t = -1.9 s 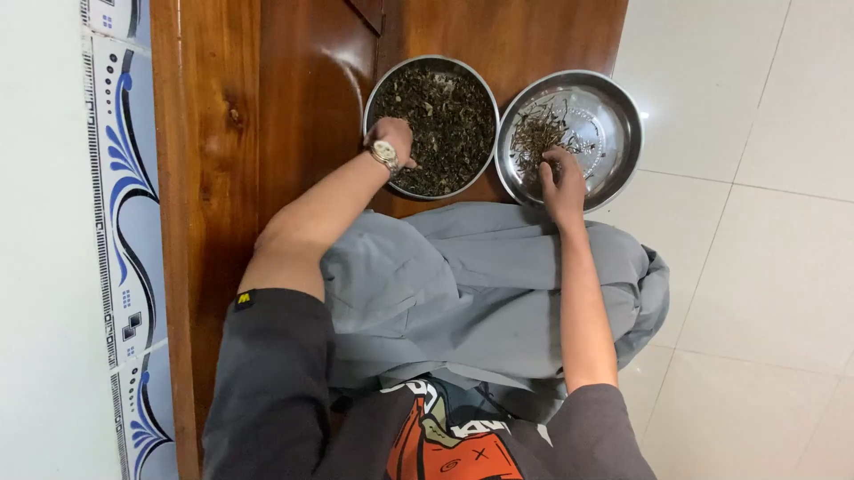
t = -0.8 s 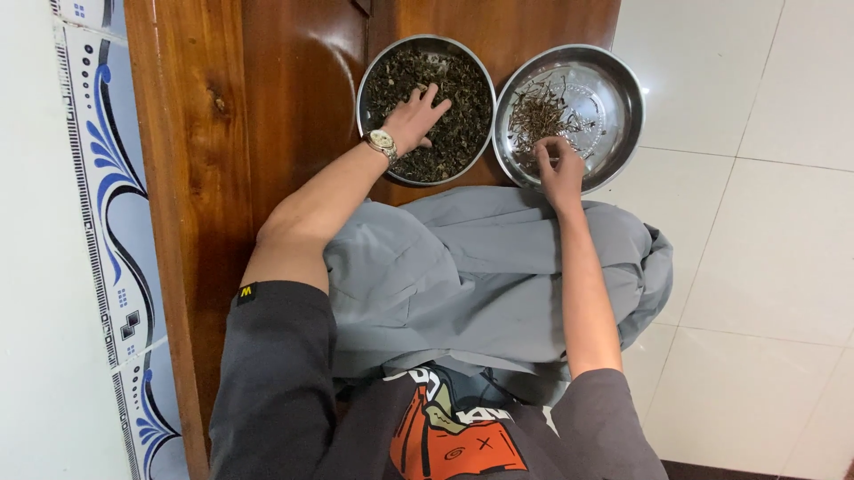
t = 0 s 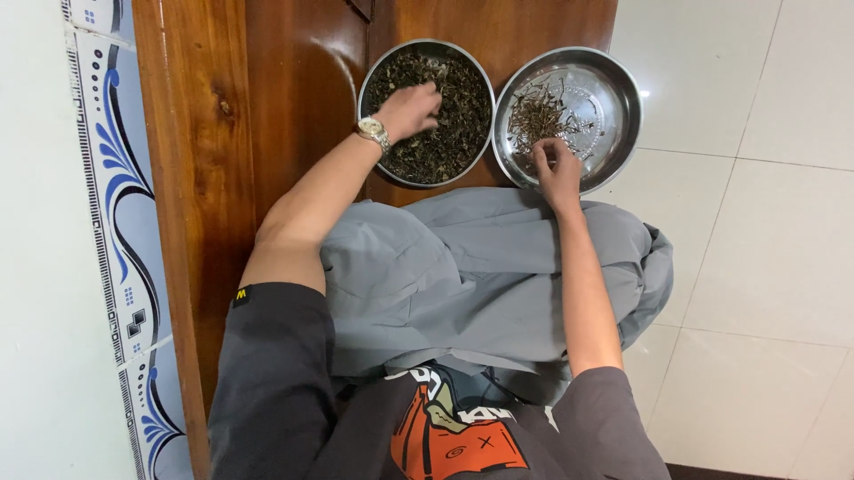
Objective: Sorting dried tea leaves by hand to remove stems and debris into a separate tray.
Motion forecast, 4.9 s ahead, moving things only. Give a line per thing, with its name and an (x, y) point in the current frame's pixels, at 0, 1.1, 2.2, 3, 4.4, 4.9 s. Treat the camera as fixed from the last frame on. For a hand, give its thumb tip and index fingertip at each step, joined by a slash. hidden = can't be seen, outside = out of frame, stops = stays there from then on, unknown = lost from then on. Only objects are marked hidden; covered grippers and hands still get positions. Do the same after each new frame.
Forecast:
left hand: (435, 130)/(430, 116) (431, 116)/(440, 94) (439, 122)/(439, 121) (430, 115)/(441, 101) (432, 151)/(403, 141) (425, 109)/(410, 108)

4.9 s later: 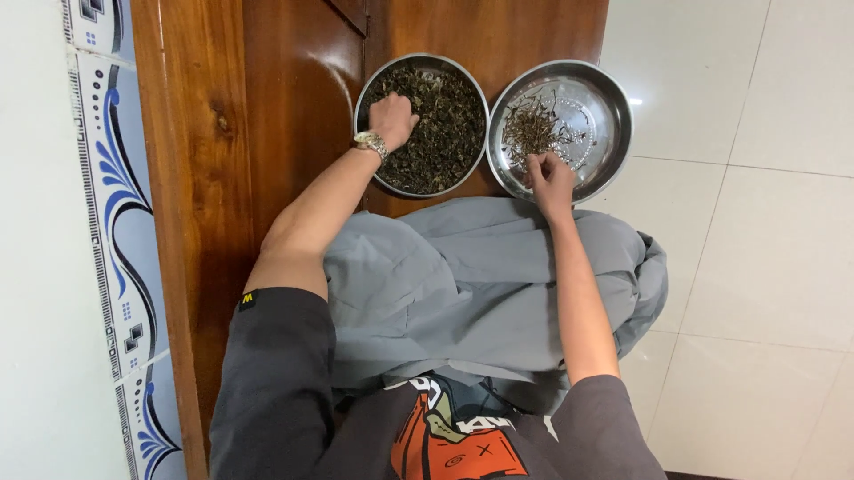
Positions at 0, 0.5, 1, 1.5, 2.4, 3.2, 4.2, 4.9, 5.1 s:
left hand: (418, 121)/(403, 120) (407, 124)/(404, 119) (405, 125)/(404, 114) (408, 118)/(410, 108) (406, 114)/(411, 112) (538, 156)/(535, 152) (554, 165)/(554, 155) (454, 128)/(423, 127) (444, 126)/(430, 120)
right hand: (531, 154)/(528, 170) (528, 156)/(525, 169) (527, 156)/(524, 169) (528, 156)/(524, 168) (525, 157)/(524, 164) (530, 153)/(524, 163) (541, 144)/(533, 151) (571, 140)/(559, 162) (565, 141)/(556, 167)

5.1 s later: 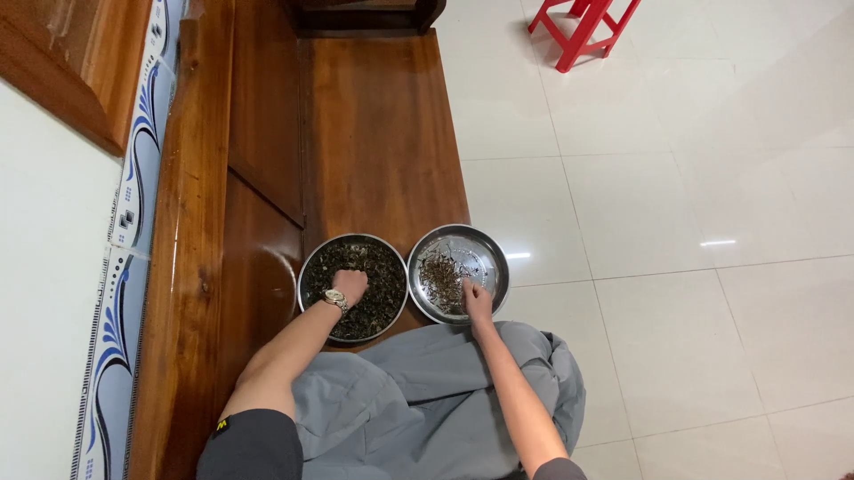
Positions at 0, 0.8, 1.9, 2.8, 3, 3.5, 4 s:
left hand: (371, 283)/(359, 280) (366, 290)/(363, 272) (355, 290)/(354, 280) (405, 289)/(410, 283) (434, 307)/(431, 303) (424, 312)/(413, 315) (363, 333)/(330, 321)
right hand: (465, 275)/(464, 296) (458, 287)/(457, 298) (456, 286)/(455, 299) (437, 298)/(434, 300) (437, 298)/(434, 300) (439, 305)/(438, 302) (443, 297)/(442, 296)

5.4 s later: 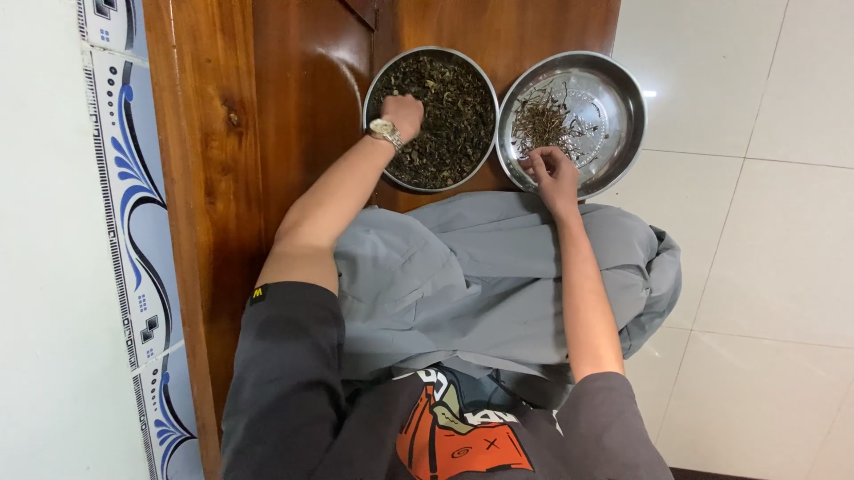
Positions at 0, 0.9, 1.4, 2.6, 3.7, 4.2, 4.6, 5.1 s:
left hand: (417, 120)/(408, 123) (408, 110)/(420, 106) (417, 110)/(425, 101) (447, 114)/(450, 116) (451, 115)/(457, 105) (520, 151)/(522, 154) (469, 152)/(458, 149) (450, 152)/(437, 156)

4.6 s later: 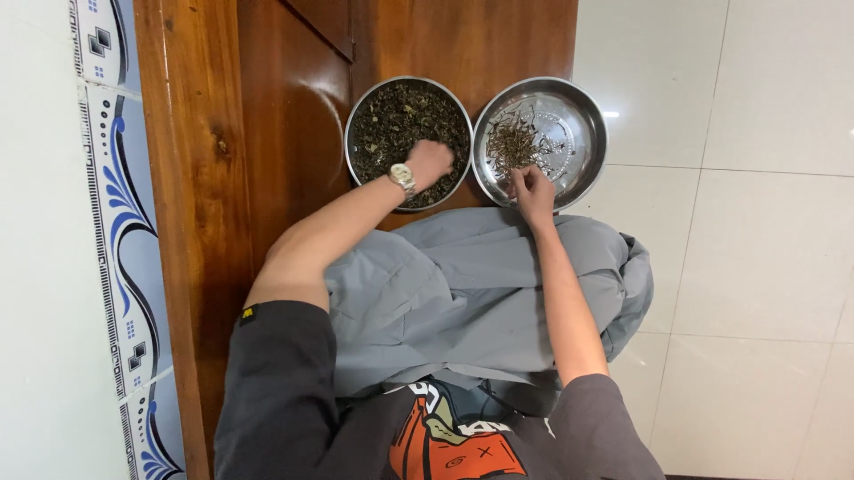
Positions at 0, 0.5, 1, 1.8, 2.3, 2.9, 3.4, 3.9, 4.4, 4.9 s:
left hand: (446, 172)/(436, 170) (428, 173)/(415, 177) (435, 145)/(425, 149) (419, 161)/(426, 163) (423, 162)/(429, 167) (428, 164)/(435, 164) (420, 143)/(427, 146) (449, 155)/(454, 156) (454, 170)/(459, 164) (451, 182)/(473, 166)
right hand: (514, 168)/(512, 179) (513, 169)/(508, 182) (510, 171)/(506, 180) (508, 171)/(505, 179) (509, 174)/(507, 181) (511, 178)/(509, 184) (501, 178)/(502, 185) (465, 164)/(454, 159) (455, 165)/(448, 167) (451, 178)/(447, 178)

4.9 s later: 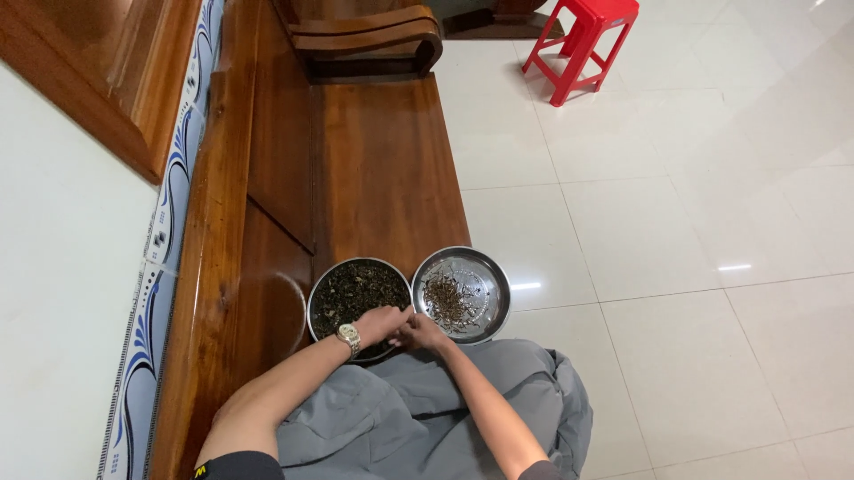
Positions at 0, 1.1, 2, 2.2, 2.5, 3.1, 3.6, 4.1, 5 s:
left hand: (396, 329)/(411, 313) (373, 344)/(341, 317) (344, 321)/(351, 307) (339, 315)/(347, 298) (348, 330)/(349, 324) (349, 335)/(348, 330) (358, 325)/(349, 327) (356, 326)/(351, 336) (376, 306)/(388, 297)
right hand: (396, 327)/(393, 328) (452, 304)/(448, 304) (449, 320)/(447, 316) (449, 319)/(447, 316) (447, 320)/(445, 316) (445, 319)/(444, 317) (445, 318)/(444, 315) (444, 320)/(444, 317) (396, 308)/(392, 305)

